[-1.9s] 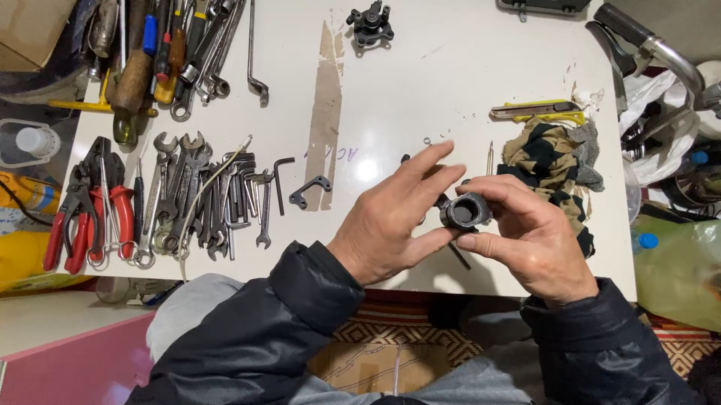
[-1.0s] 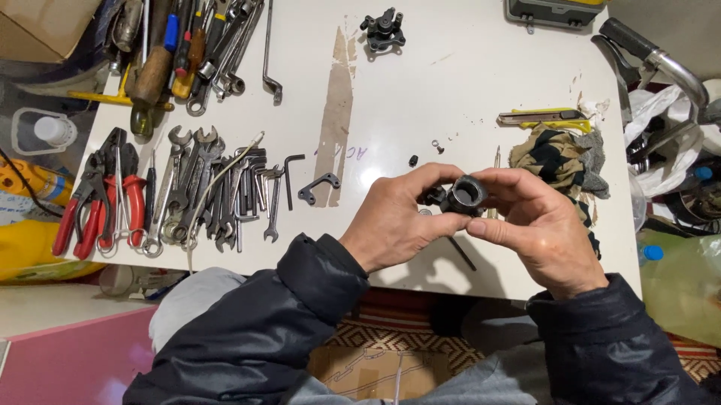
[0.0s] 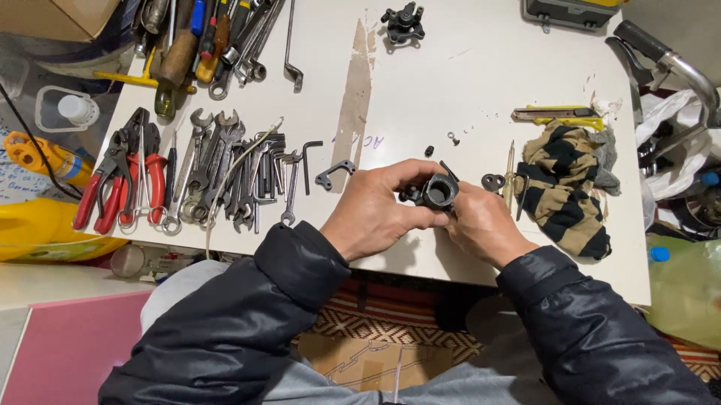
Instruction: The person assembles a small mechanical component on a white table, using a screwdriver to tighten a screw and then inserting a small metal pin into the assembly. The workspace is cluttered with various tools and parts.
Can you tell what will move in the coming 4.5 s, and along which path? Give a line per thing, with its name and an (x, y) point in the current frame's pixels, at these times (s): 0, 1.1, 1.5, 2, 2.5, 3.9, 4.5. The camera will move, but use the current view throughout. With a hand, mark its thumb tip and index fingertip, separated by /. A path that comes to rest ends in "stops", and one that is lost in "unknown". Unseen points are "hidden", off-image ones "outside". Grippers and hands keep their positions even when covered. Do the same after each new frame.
black brake caliper body: (434, 192) (449, 230) (449, 232) (449, 229) stops
round threaded metal cap: (445, 210) (459, 231) (461, 234) (461, 232) (461, 227) stops
left hand: (442, 224)/(445, 175) (450, 262)/(462, 223) (449, 261)/(461, 226) (453, 258)/(461, 224) (453, 251)/(458, 219) stops
right hand: (442, 214)/(449, 214) (469, 247)/(468, 224) (476, 249)/(467, 224) (479, 246)/(468, 223) (468, 239)/(473, 223) (474, 243)/(467, 208) (476, 240)/(468, 217)

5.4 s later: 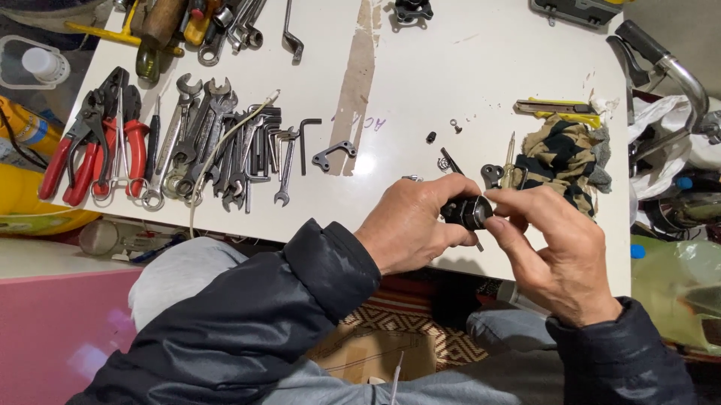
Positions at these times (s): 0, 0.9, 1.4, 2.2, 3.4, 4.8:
black brake caliper body: (465, 211) (459, 195) (462, 194) (468, 203) (474, 212) (473, 211)
round threaded metal cap: (482, 210) (473, 194) (475, 193) (482, 201) (489, 213) (489, 212)
long dark hex key: hidden hidden (500, 176) (522, 182) (528, 207) (527, 213)
left hand: (470, 241)/(473, 202) (467, 226)/(467, 181) (466, 224)/(467, 185) (470, 235)/(476, 196) (474, 243)/(487, 204) (473, 240)/(487, 201)
right hand: (493, 223)/(490, 193) (465, 228)/(472, 225) (509, 194)/(501, 177) (525, 194)/(525, 154) (551, 189)/(546, 163) (585, 256)/(541, 206)

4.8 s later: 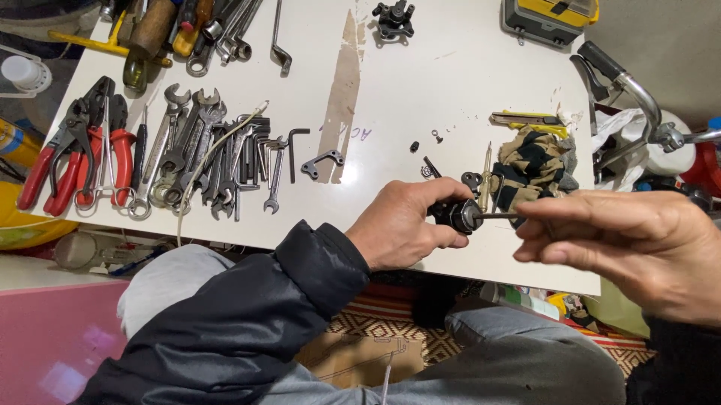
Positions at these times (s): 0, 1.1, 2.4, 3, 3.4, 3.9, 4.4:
black brake caliper body: (457, 215) (459, 213) (468, 221) (472, 224) (466, 208) (472, 235) (467, 222)
round threaded metal cap: (472, 216) (475, 215) (485, 221) (489, 224) (482, 207) (489, 235) (481, 222)
long dark hex key: (507, 216) (520, 215) (504, 216) (507, 220) (505, 206) (507, 231) (495, 223)
left hand: (457, 243)/(470, 205) (457, 236)/(468, 199) (469, 255)/(485, 215) (472, 256)/(489, 214) (468, 234)/(478, 190) (472, 267)/(494, 232) (466, 243)/(478, 209)
right hand: (560, 256)/(519, 209) (545, 177)/(534, 189) (515, 228)/(508, 211) (518, 229)/(514, 213) (516, 218)/(511, 225) (526, 240)/(511, 225) (503, 233)/(502, 239)

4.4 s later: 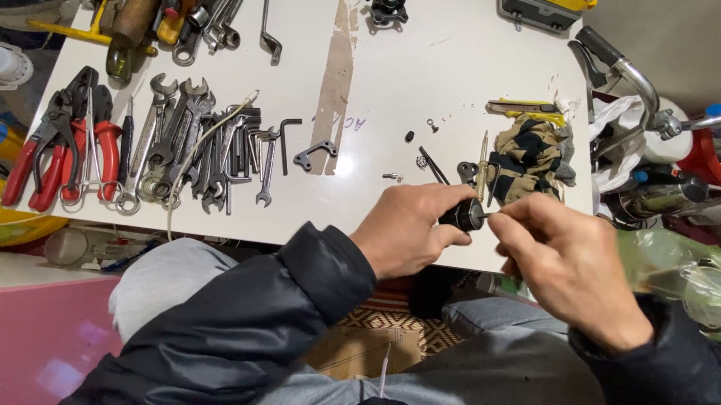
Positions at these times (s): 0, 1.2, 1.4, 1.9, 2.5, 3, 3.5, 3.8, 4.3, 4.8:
black brake caliper body: (462, 215) (471, 227) (469, 213) (474, 235) (470, 219) (476, 231) (476, 247) (474, 223) (480, 234) (477, 257)
round threaded metal cap: (477, 215) (488, 227) (480, 213) (490, 234) (482, 219) (493, 230) (494, 249) (486, 223) (495, 234) (496, 259)
long dark hex key: (490, 216) (501, 226) (490, 214) (508, 230) (493, 222) (513, 223) (508, 245) (498, 224) (513, 225) (511, 255)
left hand: (461, 237)/(473, 202) (471, 257)/(487, 220) (460, 232)/(472, 198) (471, 265)/(493, 229) (466, 239)/(474, 205) (474, 263)/(495, 222) (471, 278)/(497, 245) (469, 243)/(478, 205) (478, 266)/(501, 226) (471, 284)/(504, 258)
right hand: (498, 225)/(497, 232) (516, 236)/(512, 228) (501, 219)/(499, 236) (527, 245)/(516, 226) (505, 231)/(503, 229) (528, 237)/(520, 221) (537, 243)/(520, 236) (509, 237)/(505, 233) (527, 241)/(524, 225) (537, 257)/(521, 245)

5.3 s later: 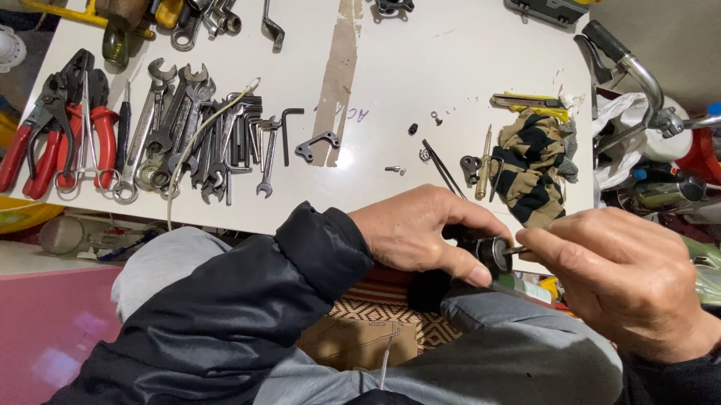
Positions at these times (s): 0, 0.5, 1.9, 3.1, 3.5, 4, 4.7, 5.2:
black brake caliper body: (482, 250) (480, 241) (482, 238) (487, 227) (485, 238) (478, 213) (491, 246) (489, 276)
round threaded metal cap: (501, 254) (498, 244) (502, 241) (506, 229) (504, 242) (487, 213) (512, 249) (511, 274)
long dark hex key: (517, 250) (513, 243) (519, 238) (528, 225) (520, 238) (495, 213) (529, 245) (529, 270)
left hand: (480, 282)/(507, 251) (477, 273)/(500, 234) (478, 267)/(505, 238) (488, 258)/(503, 222) (481, 267)/(505, 237) (474, 234)/(477, 198) (489, 272)/(514, 247) (488, 288)/(506, 282)
right hand: (547, 249)/(528, 240) (530, 241)/(529, 236) (538, 249)/(520, 227) (541, 237)/(531, 222) (541, 247)/(529, 229) (510, 211)/(500, 241) (548, 256)/(530, 237) (539, 274)/(530, 254)

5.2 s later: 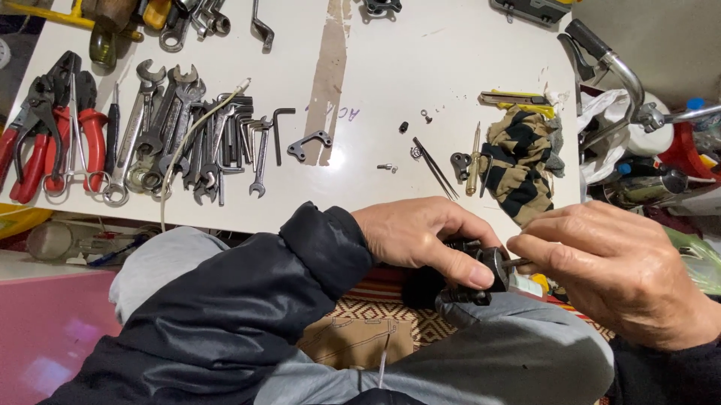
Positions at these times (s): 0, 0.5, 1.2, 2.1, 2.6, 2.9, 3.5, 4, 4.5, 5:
black brake caliper body: (479, 270) (479, 222) (487, 246) (475, 217) (481, 218) (484, 223) (490, 267) (484, 284) (489, 253) (480, 219)
round threaded metal cap: (500, 268) (491, 222) (506, 248) (485, 216) (499, 216) (503, 224) (514, 263) (509, 280) (511, 256) (491, 219)
long dark hex key: (517, 263) (502, 224) (523, 244) (494, 217) (535, 214) (536, 225) (537, 256) (527, 276) (527, 253) (501, 220)
left hand: (479, 281)/(496, 276) (483, 243)/(485, 211) (487, 270)/(507, 250) (476, 236)/(477, 201) (498, 249)/(486, 207) (498, 254)/(495, 212) (487, 278)/(514, 259) (485, 292)/(498, 289) (490, 278)/(503, 259) (480, 239)/(483, 207)
right hand: (527, 267)/(518, 248) (515, 232)/(508, 250) (542, 256)/(527, 243) (509, 214)/(503, 244) (553, 224)/(537, 233) (544, 236)/(534, 231) (550, 269)/(531, 252) (542, 280)/(523, 263) (553, 259)/(533, 243) (516, 218)/(507, 252)

